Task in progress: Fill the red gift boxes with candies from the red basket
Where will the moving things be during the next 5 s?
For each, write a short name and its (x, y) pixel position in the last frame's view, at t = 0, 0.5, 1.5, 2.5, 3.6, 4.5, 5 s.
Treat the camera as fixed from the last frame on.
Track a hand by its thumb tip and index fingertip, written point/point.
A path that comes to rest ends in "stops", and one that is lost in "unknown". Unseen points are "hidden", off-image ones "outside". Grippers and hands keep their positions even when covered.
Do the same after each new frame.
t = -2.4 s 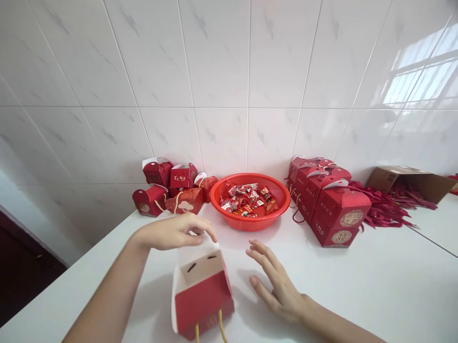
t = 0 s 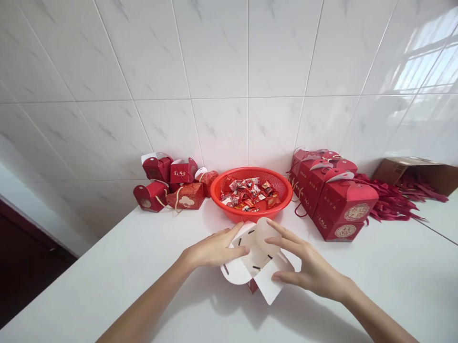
left hand: (251, 248)/(251, 222) (248, 239)/(245, 226) (244, 219)/(253, 207) (248, 189)/(255, 187) (242, 187)/(251, 185) (237, 204)/(238, 203) (242, 212)/(240, 207)
right hand: (273, 277)/(264, 245) (273, 268)/(267, 231) (262, 198)/(262, 192) (260, 197)/(257, 193) (261, 191)/(260, 196) (258, 189)/(256, 185) (259, 190)/(257, 181)

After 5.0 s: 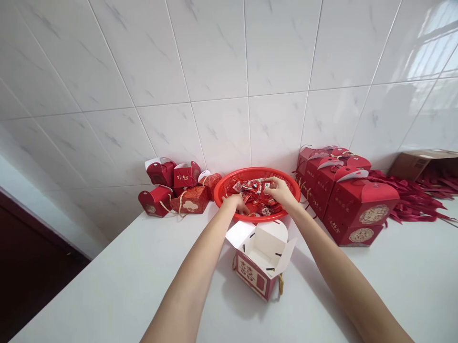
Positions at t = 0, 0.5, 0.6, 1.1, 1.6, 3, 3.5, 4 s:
left hand: (247, 215)/(245, 210) (247, 192)/(247, 194) (246, 191)/(248, 193) (247, 189)/(250, 190) (251, 187)/(253, 187) (243, 198)/(244, 199) unknown

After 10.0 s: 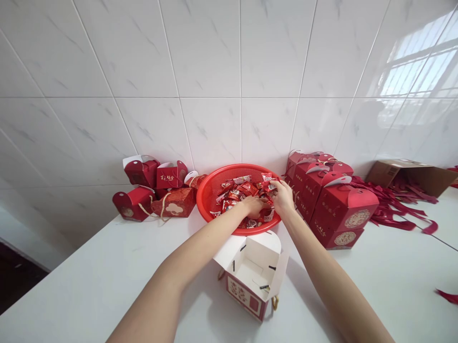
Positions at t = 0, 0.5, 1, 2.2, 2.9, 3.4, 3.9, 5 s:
left hand: (258, 217)/(274, 211) (257, 210)/(264, 200) (255, 210)/(262, 196) (258, 210)/(264, 207) (258, 209)/(262, 208) (254, 205)/(260, 207) unknown

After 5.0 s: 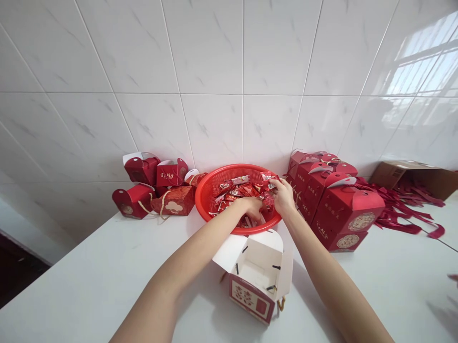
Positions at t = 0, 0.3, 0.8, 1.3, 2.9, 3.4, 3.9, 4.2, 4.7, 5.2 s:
left hand: (259, 225)/(265, 219) (250, 213)/(257, 211) (252, 194)/(257, 191) unknown

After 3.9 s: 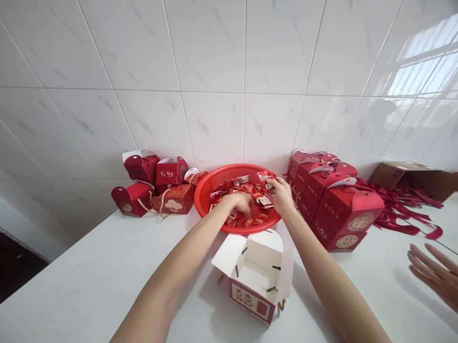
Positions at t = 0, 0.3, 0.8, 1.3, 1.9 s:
left hand: (247, 219)/(251, 213) (250, 202)/(256, 196) (254, 188)/(253, 176) (256, 180)/(251, 176) (244, 186)/(243, 185)

